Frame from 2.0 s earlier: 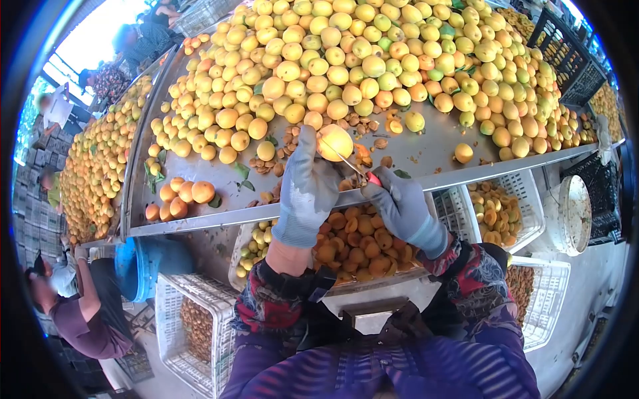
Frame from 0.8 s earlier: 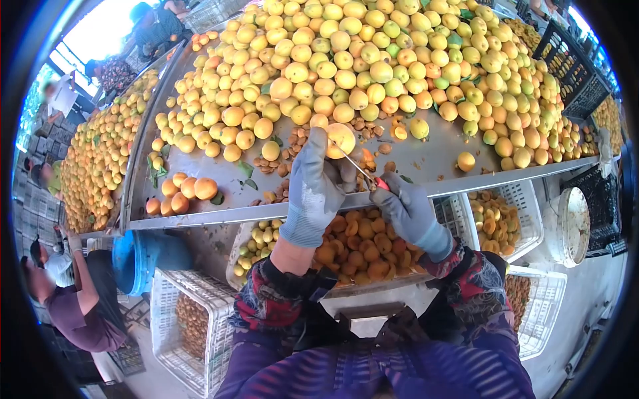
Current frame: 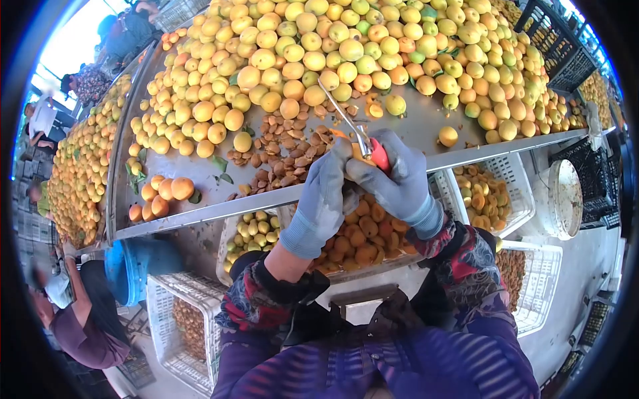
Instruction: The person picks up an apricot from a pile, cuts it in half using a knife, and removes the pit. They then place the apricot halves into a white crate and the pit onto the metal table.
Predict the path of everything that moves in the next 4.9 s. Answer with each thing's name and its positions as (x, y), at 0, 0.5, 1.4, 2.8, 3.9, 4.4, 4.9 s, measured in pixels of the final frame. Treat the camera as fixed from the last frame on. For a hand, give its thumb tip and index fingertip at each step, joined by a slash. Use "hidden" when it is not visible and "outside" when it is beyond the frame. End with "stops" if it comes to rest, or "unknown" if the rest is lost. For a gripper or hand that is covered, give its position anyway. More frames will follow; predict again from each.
red-handled knife: (365, 143) (400, 120) (382, 123) (372, 135) (389, 121) (378, 111) (355, 142)
yellow-orange apricot: (356, 150) (363, 155) (366, 163) (357, 152) hidden hidden hidden
yellow-orange apricot: (249, 77) (249, 77) (249, 77) (249, 77) (247, 75) (243, 76) (315, 124)
left hand: (334, 145)/(358, 169) (328, 139)/(358, 137) (355, 154)/(363, 140) (355, 162)/(354, 140) (254, 86)/(239, 62) (225, 74)/(242, 66) (298, 124)/(312, 102)
right hand: (354, 168)/(362, 146) (398, 135)/(372, 141) (378, 145)/(363, 158) (361, 163)/(375, 151) (388, 141)/(381, 137) (379, 120)/(369, 129) (365, 155)/(352, 169)

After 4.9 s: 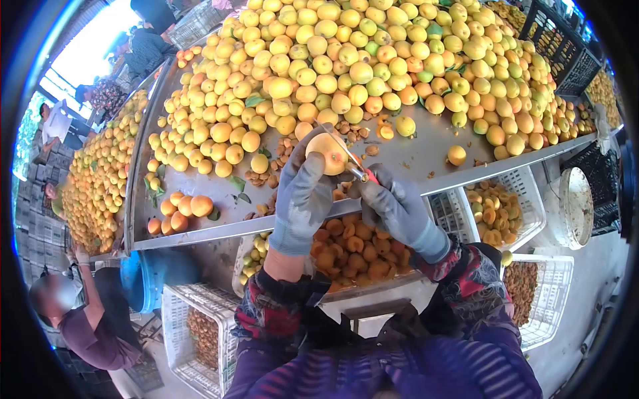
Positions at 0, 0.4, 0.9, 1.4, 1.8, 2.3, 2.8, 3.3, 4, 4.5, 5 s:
red-handled knife: (363, 171) (359, 163) (354, 161) (369, 150) (354, 168) (348, 169) (347, 164) (343, 170) (345, 170) (340, 174) (361, 144)
yellow-orange apricot: (326, 154) (329, 158) (328, 161) (317, 151) (316, 151) (313, 151) (316, 140) (306, 143) (308, 142) (303, 148) (346, 165)
left hand: (311, 155)/(324, 132) (327, 162)/(333, 141) (328, 157)/(333, 146) (299, 147)/(322, 135) (304, 150)/(321, 131) (305, 150)/(320, 131) (307, 139)/(321, 128) (289, 136)/(318, 132) (293, 136)/(308, 130) (276, 137)/(312, 140) (330, 155)/(348, 161)
right hand: (372, 183)/(361, 195) (364, 179)/(354, 190) (351, 171)/(346, 175) (382, 159)/(362, 171) (360, 179)/(348, 180) (346, 181)/(340, 187) (345, 176)/(349, 177) (340, 182)/(350, 182) (342, 183)/(353, 185) (340, 188)/(352, 185) (343, 180)/(352, 147)

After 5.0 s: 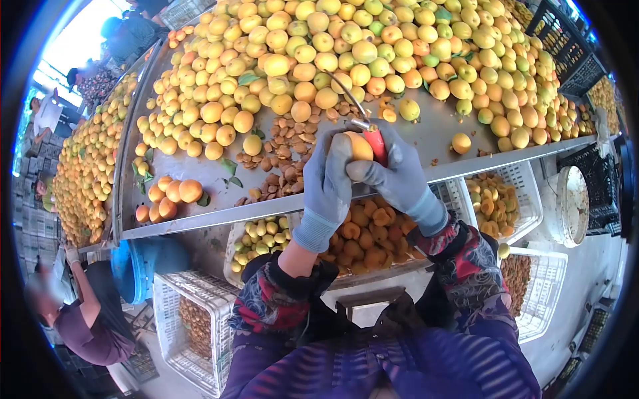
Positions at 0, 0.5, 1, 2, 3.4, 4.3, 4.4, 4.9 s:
red-handled knife: (368, 126) (383, 153) (468, 115) (461, 106) (463, 117) (442, 104) (443, 102) (371, 148)
yellow-orange apricot: (355, 149) (349, 163) (379, 173) (387, 170) (343, 171) hidden hidden hidden
yellow-orange apricot: (244, 122) (244, 122) (244, 122) (244, 122) (244, 122) (240, 122) (237, 114) (323, 126)
left hand: (335, 136)/(353, 144) (318, 137)/(348, 142) (380, 178)/(387, 146) (402, 190)/(395, 141) (339, 149)/(349, 151) (242, 122)/(231, 115) (235, 114)/(229, 107) (307, 129)/(320, 101)
right hand: (349, 164)/(358, 129) (371, 195)/(363, 167) (451, 122)/(426, 130) (461, 103)/(427, 117) (470, 103)/(449, 114) (438, 106)/(418, 117) (438, 107)/(415, 119) (387, 158)/(365, 171)

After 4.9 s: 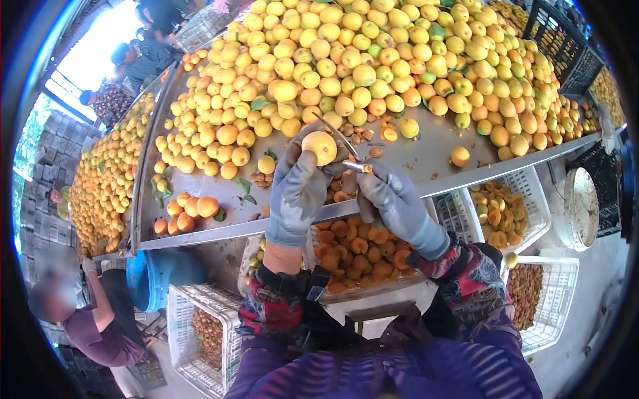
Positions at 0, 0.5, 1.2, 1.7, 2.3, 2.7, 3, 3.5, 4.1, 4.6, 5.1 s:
red-handled knife: (361, 166) (356, 157) (351, 148) (359, 147) (348, 159) (349, 155) (344, 161) (342, 160) (344, 163) (350, 170) (360, 141)
yellow-orange apricot: (319, 149) (328, 157) (327, 147) (323, 141) (325, 143) (327, 139) (320, 140) (314, 136) (316, 141) (294, 141) (351, 154)
left hand: (305, 152)/(318, 127) (324, 161)/(330, 138) (335, 154)/(330, 144) (310, 142)/(322, 122) (316, 148)/(324, 126) (327, 144)/(323, 124) (305, 141)/(313, 130) (310, 141)/(309, 128) (290, 138)/(311, 135) (271, 133)/(297, 137) (336, 153)/(345, 144)
right hand: (375, 174)/(358, 186) (358, 171)/(345, 181) (350, 162)/(358, 156) (363, 161)/(363, 170) (345, 172)/(343, 165) (346, 167)/(348, 162) (340, 173)/(352, 168) (340, 177)/(353, 168) (341, 179)/(355, 170) (362, 177)/(366, 171) (345, 166)/(347, 144)

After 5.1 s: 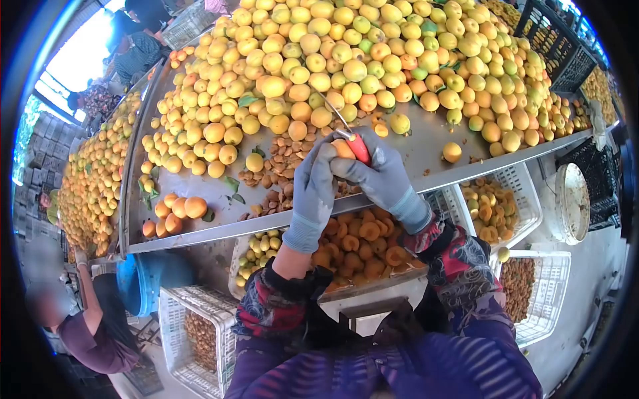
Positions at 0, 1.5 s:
red-handled knife: (352, 137) (372, 137)
yellow-orange apricot: (343, 151) (354, 165)
left hand: (328, 149)/(338, 140) (344, 164)/(346, 157)
right hand: (338, 163)/(340, 140) (362, 155)/(354, 154)

